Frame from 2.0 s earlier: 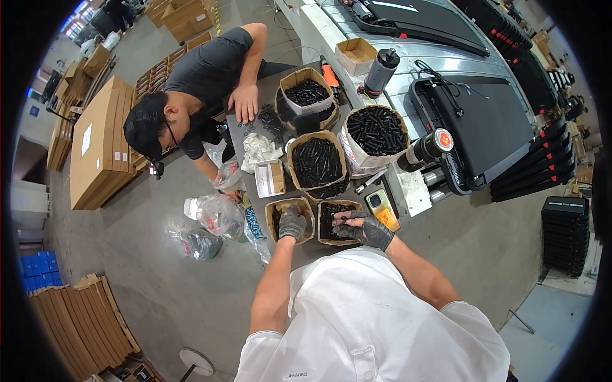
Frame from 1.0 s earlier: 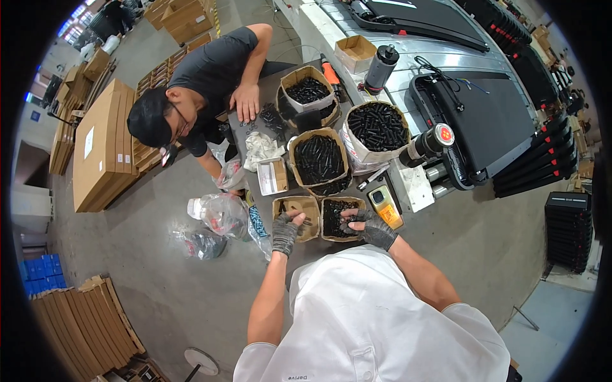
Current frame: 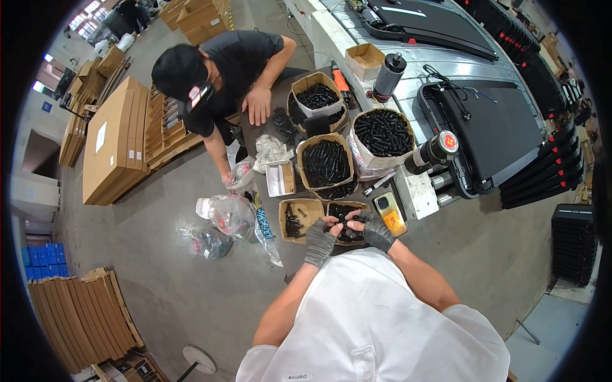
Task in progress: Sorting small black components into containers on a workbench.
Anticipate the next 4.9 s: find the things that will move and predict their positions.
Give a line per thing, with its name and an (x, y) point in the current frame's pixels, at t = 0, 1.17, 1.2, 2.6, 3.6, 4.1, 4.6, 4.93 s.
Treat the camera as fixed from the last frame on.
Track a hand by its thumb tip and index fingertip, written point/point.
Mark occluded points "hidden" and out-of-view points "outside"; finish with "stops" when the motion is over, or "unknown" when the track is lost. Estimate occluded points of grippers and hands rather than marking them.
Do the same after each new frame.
left hand: (341, 225)/(336, 220) (339, 219)/(334, 214) (340, 219)/(334, 214) (339, 218)/(337, 217) (339, 213)/(340, 215) (340, 215)/(344, 213) (334, 215)/(337, 210) (333, 213)/(332, 207)
right hand: (349, 224)/(347, 219) (349, 215)/(346, 212) (349, 215)/(346, 211) (353, 213)/(349, 210) (349, 213)/(347, 211) (348, 212)/(344, 210) (365, 206)/(352, 202) (366, 218)/(353, 209)

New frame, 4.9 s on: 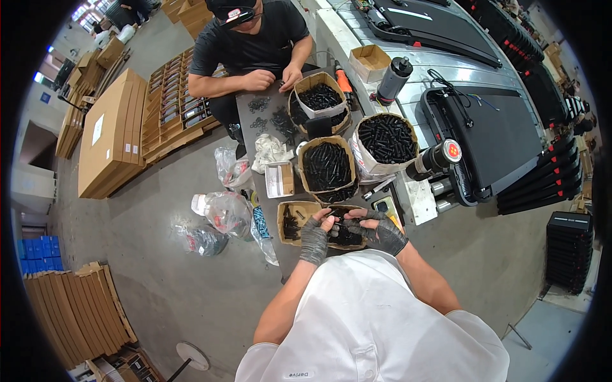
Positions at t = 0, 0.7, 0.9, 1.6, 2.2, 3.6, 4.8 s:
handful of black bolts: (334, 225) (341, 216) (342, 215) (338, 214) (339, 217) (333, 210) (343, 173)
left hand: (332, 217)/(332, 211) (337, 218)/(334, 210) (337, 219)/(333, 210) (335, 216)/(331, 207) (335, 218)/(333, 210) (333, 220)/(330, 207) (301, 232)/(298, 224)
right hand: (366, 224)/(353, 214) (359, 219)/(353, 213) (356, 220)/(350, 214) (350, 219)/(346, 216) (345, 224)/(348, 218) (341, 211)/(340, 205) (348, 181)/(344, 179)

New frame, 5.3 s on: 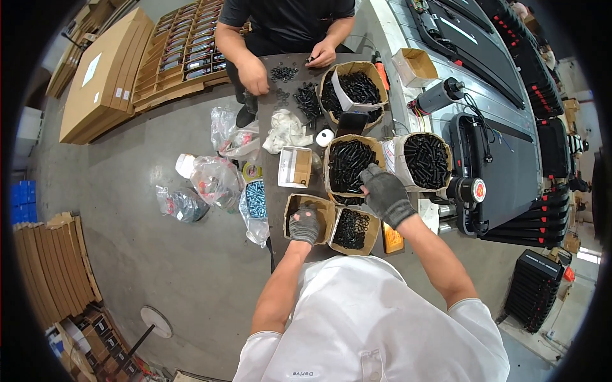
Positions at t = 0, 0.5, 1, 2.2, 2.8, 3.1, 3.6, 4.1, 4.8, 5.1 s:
handful of black bolts: hidden hidden hidden (301, 234) (340, 227) (320, 233) (306, 239) (307, 239) stops
left hand: (311, 217)/(310, 213) (287, 242)/(280, 238) (291, 235)/(286, 231) (312, 237)/(312, 230) (342, 232)/(341, 221) (328, 235)/(328, 229) (313, 241)/(311, 234) (317, 240)/(317, 234) stops
right hand: (364, 191)/(362, 180) (298, 219)/(296, 198) (308, 211)/(306, 208) (350, 234)/(347, 225) (352, 231)/(352, 223) (360, 236)/(360, 227) (356, 245)/(352, 227) (355, 231)/(349, 224) (371, 234)/(355, 229) (371, 235)/(353, 226)

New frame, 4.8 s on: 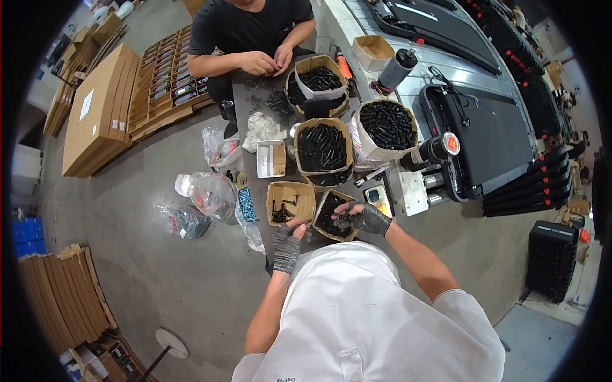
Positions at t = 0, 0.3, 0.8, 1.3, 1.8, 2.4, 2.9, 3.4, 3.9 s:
handful of black bolts: (295, 227) (295, 228) (300, 228) (327, 215) (329, 212) (330, 214) (330, 209) stops
left hand: (303, 226)/(303, 222) (303, 228)/(303, 222) (309, 228)/(308, 222) (328, 217)/(326, 211) (329, 216)/(328, 210) (331, 217)/(329, 211) (328, 214)/(327, 207) stops
right hand: (353, 213)/(338, 211) (353, 214)/(334, 209) (352, 226)/(337, 214) (350, 222)/(335, 209) (349, 220)/(333, 207) (346, 220)/(331, 207) (342, 217)/(329, 204) (341, 215)/(332, 201) (339, 213)/(333, 199)

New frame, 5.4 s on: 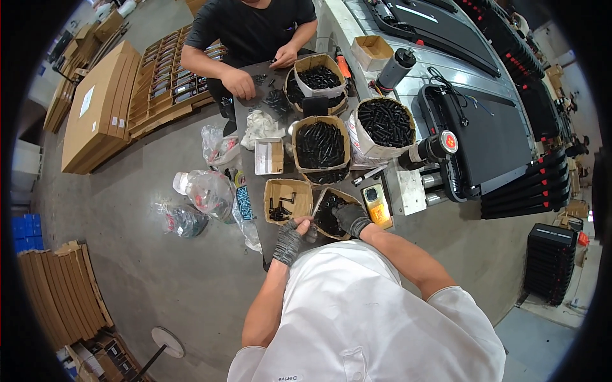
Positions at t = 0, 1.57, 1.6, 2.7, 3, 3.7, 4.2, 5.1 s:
handful of black bolts: (308, 229) (326, 215) (327, 215) (332, 214) (331, 214) (330, 203) (330, 159) hidden
left hand: (308, 221)/(312, 220) (321, 213)/(323, 214) (322, 213)/(323, 214) (327, 214)/(330, 212) (328, 213)/(330, 209) (325, 211)/(327, 202) (282, 216)/(284, 213) (293, 202)/(290, 194)
right hand: (341, 217)/(338, 216) (336, 216)/(335, 210) (336, 215)/(335, 210) (339, 215)/(339, 209) (337, 217)/(338, 209) (339, 199)/(338, 193) (332, 161)/(330, 156) (346, 199)/(348, 193)

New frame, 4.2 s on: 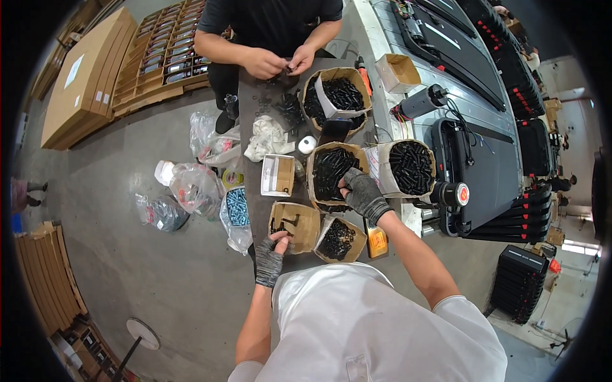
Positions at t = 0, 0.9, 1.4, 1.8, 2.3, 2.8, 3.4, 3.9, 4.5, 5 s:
handful of black bolts: hidden hidden (280, 213) (281, 253) (283, 264) (303, 259) (296, 258) (294, 255) (300, 254) (304, 256)
left hand: (285, 240)/(286, 235) (292, 219)/(289, 210) (289, 219)/(286, 212) (290, 252)/(287, 247) (293, 263)/(290, 257) (314, 260)/(312, 254) (305, 257)/(303, 251) (304, 253)/(302, 248) (308, 254)/(307, 249) (312, 255)/(312, 251)
right hand: (344, 190)/(344, 184) (357, 235)/(359, 229) (341, 239)/(333, 226) (323, 248)/(325, 221) (333, 232)/(326, 227) (360, 248)/(343, 237) (338, 248)/(327, 241) (327, 244)/(326, 240) (355, 248)/(334, 240) (355, 252)/(340, 237)

